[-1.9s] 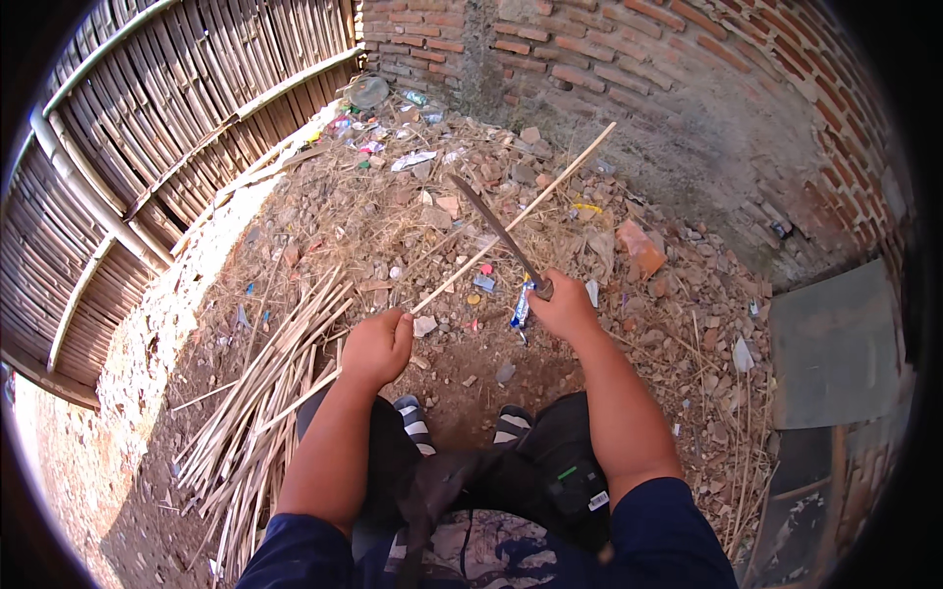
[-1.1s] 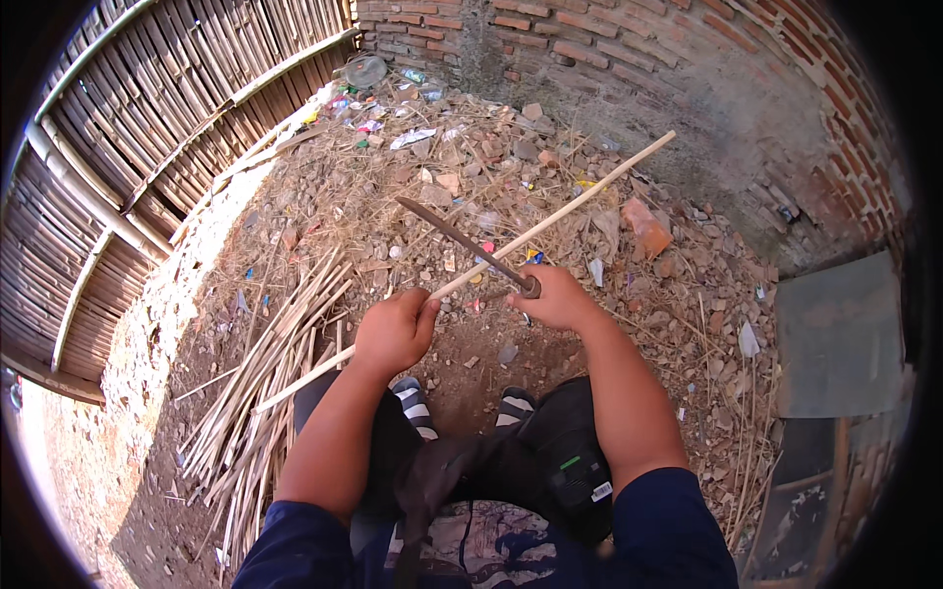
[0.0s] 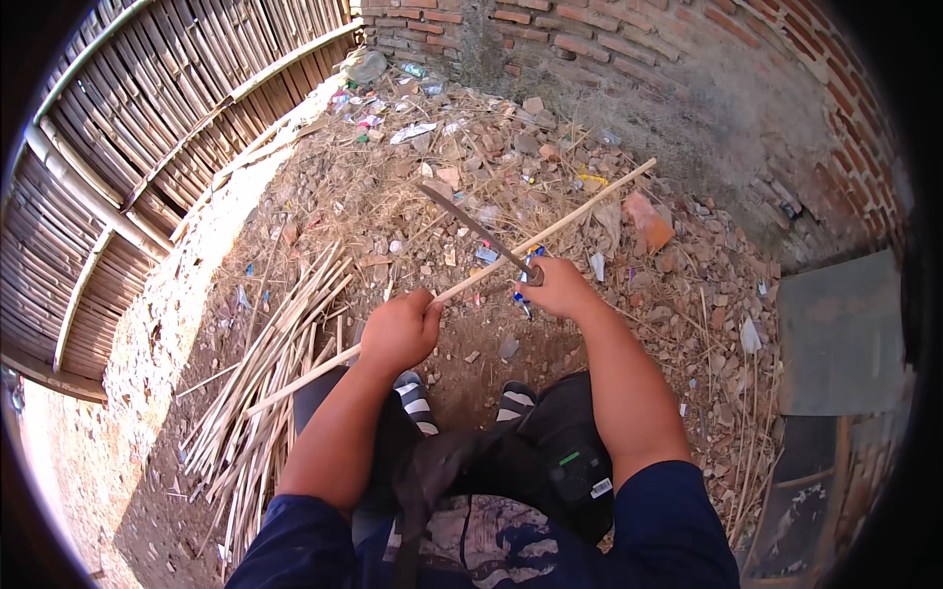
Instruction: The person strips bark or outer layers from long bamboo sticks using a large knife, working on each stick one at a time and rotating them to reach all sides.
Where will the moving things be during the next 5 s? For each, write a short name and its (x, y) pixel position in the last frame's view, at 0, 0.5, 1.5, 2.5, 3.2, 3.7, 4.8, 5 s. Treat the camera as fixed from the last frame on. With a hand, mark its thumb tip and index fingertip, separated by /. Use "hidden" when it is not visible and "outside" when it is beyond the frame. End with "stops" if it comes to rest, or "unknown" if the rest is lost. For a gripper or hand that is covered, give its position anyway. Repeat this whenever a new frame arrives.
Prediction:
large knife: (489, 240) (473, 248) (480, 243) (485, 241) (504, 231) (520, 211) (457, 274) (489, 242)
right hand: (518, 288)/(530, 280) (512, 295)/(522, 275) (510, 297)/(521, 282) (514, 301)/(525, 283) (524, 291)/(537, 271) (527, 278)/(544, 261) (500, 319)/(510, 295) (513, 303)/(523, 292)

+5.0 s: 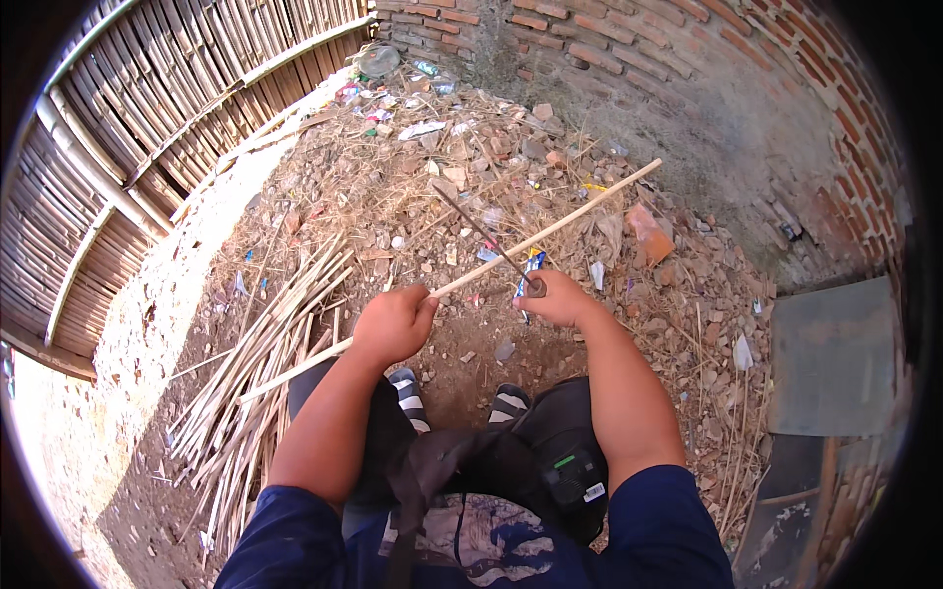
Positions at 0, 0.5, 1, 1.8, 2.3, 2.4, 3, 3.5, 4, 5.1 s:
large knife: (494, 244) (480, 246) (474, 257) (464, 263) (490, 237) (495, 242) (482, 251) (467, 268) (469, 273) (481, 244)

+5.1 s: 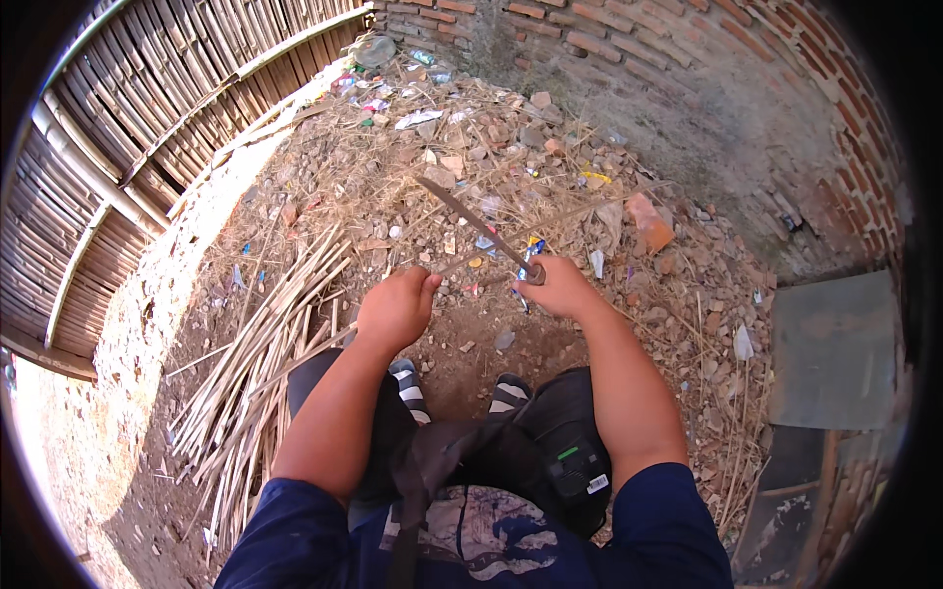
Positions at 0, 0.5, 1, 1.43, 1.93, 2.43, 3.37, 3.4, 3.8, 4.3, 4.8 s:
large knife: (486, 233) (472, 249) (498, 231) (512, 224) (523, 200) (599, 253) (616, 258) (616, 258) (613, 249) (631, 258) (633, 257)
thin bamboo stick: (455, 268) (464, 287) (470, 267) (470, 269) (447, 268) (240, 357) (275, 213) (286, 198) (319, 301) (323, 509) (323, 543)
left hand: (434, 279)/(422, 286) (442, 287)/(430, 298) (438, 283)/(428, 292) (440, 283)/(425, 294) (417, 285)/(405, 297) (253, 475)/(255, 478) (252, 290)/(244, 288) (256, 274)/(248, 275) (268, 397)/(270, 393) outside (347, 538)/(336, 537)
right hand: (515, 289)/(531, 267) (509, 299)/(524, 287) (524, 292)/(535, 282) (532, 285)/(544, 273) (540, 266)/(554, 261) (577, 251)/(589, 251) (594, 251)/(602, 260) (595, 252)/(602, 261) (592, 251)/(599, 261) (609, 249)/(614, 261) (613, 248)/(617, 258)

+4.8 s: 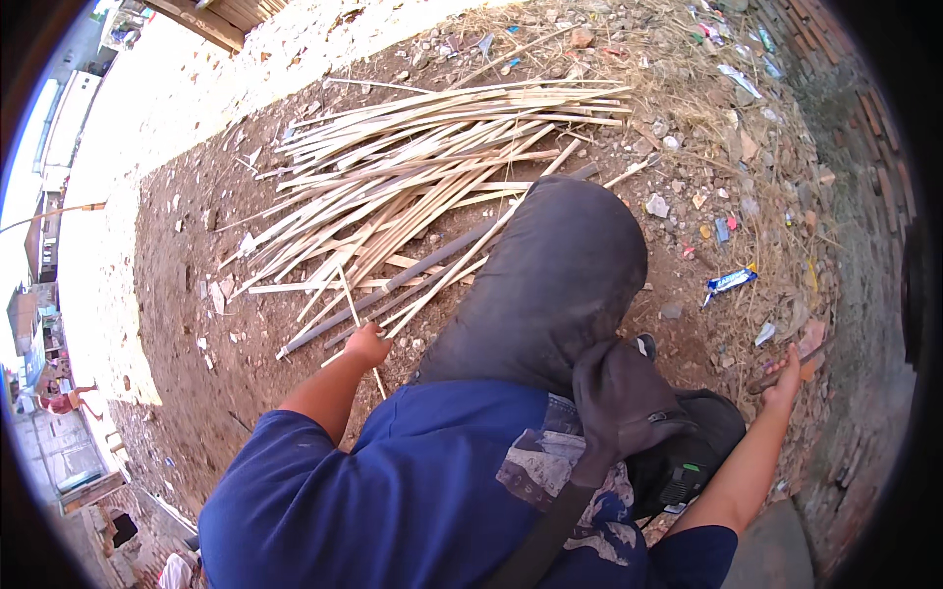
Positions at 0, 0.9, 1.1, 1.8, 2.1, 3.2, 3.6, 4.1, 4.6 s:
large knife: (796, 365) (796, 365) (795, 369) (802, 358) (811, 344) (742, 236) (770, 236) (761, 243) (748, 244)
thin bamboo stick: (361, 330) (353, 301) (353, 301) (353, 301) (353, 301) hidden hidden hidden hidden
wide bamboo stick with gray bark: (417, 269) (463, 242) (461, 261) (493, 109) (618, 44) (789, 274) (781, 280) (771, 285) (768, 283)
left hand: (389, 342)/(377, 332) (425, 269)/(416, 262) (428, 277)/(422, 273) (428, 200)/(412, 180) (505, 116)/(508, 111) (716, 295)/(696, 269) (706, 300)/(698, 276) (692, 302)/(690, 277) (687, 298)/(685, 272)
right hand: (794, 343)/(787, 352) (792, 353)/(785, 367) (791, 355)/(784, 368) (791, 344)/(783, 355) (796, 331)/(788, 342) (737, 303)/(753, 297) (756, 292)/(764, 283) (745, 308)/(756, 294) (736, 309)/(747, 297)

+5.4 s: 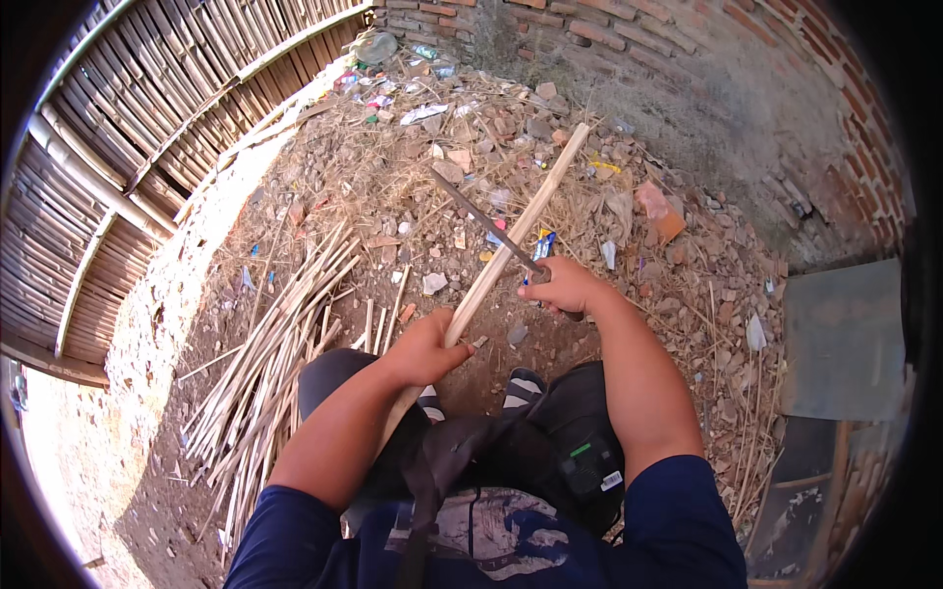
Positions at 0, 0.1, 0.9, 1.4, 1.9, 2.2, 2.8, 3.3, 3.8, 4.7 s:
large knife: (501, 236) (491, 241) (503, 226) (507, 213) (524, 201) (507, 220) (535, 205) (526, 212) (504, 226) (520, 195)
right hand: (517, 292)/(531, 285) (516, 294)/(530, 271) (523, 284)/(533, 281) (530, 272)/(542, 256) (542, 269)/(549, 249) (536, 284)/(542, 263) (547, 273)/(557, 264) (534, 281)/(546, 274) (531, 288)/(543, 262) (543, 262)/(558, 241)

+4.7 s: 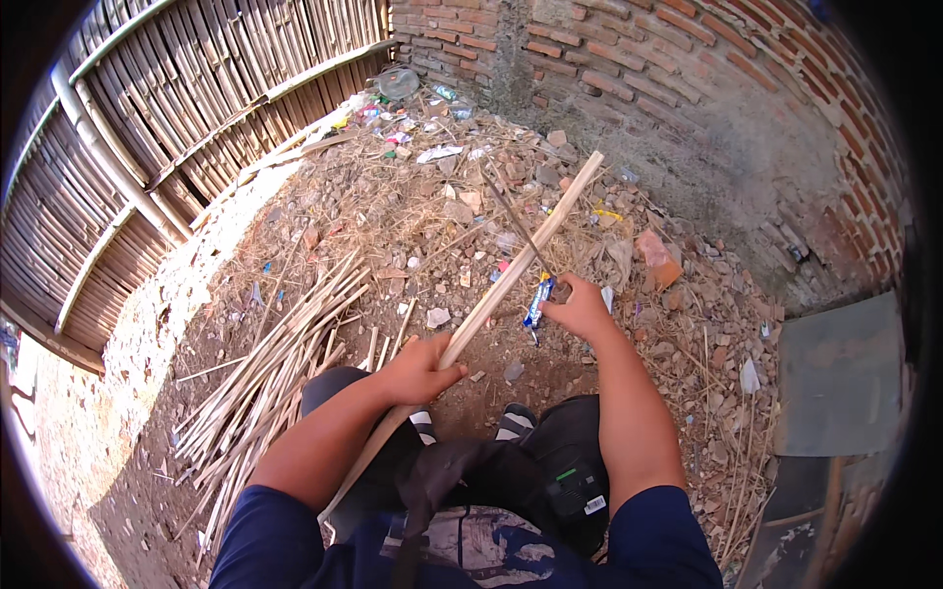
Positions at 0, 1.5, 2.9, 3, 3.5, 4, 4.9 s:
large knife: (528, 240) (493, 277) (494, 255) (492, 255) (482, 266) (467, 300) (479, 282)
wide bamboo stick with gray bark: (469, 328) (475, 322) (464, 293) (464, 293) (465, 296) (469, 310) (473, 312)
left hand: (468, 369)/(451, 357) (448, 374)/(443, 367) (435, 365)/(439, 340) (436, 368)/(439, 340) (442, 375)/(440, 346) (442, 383)/(437, 355) (436, 385)/(437, 361)
right hand: (544, 303)/(559, 284) (534, 321)/(547, 311) (525, 311)/(530, 301) (527, 314)/(533, 305) (521, 321)/(528, 308) (527, 332)/(531, 317) (528, 330)/(531, 321)

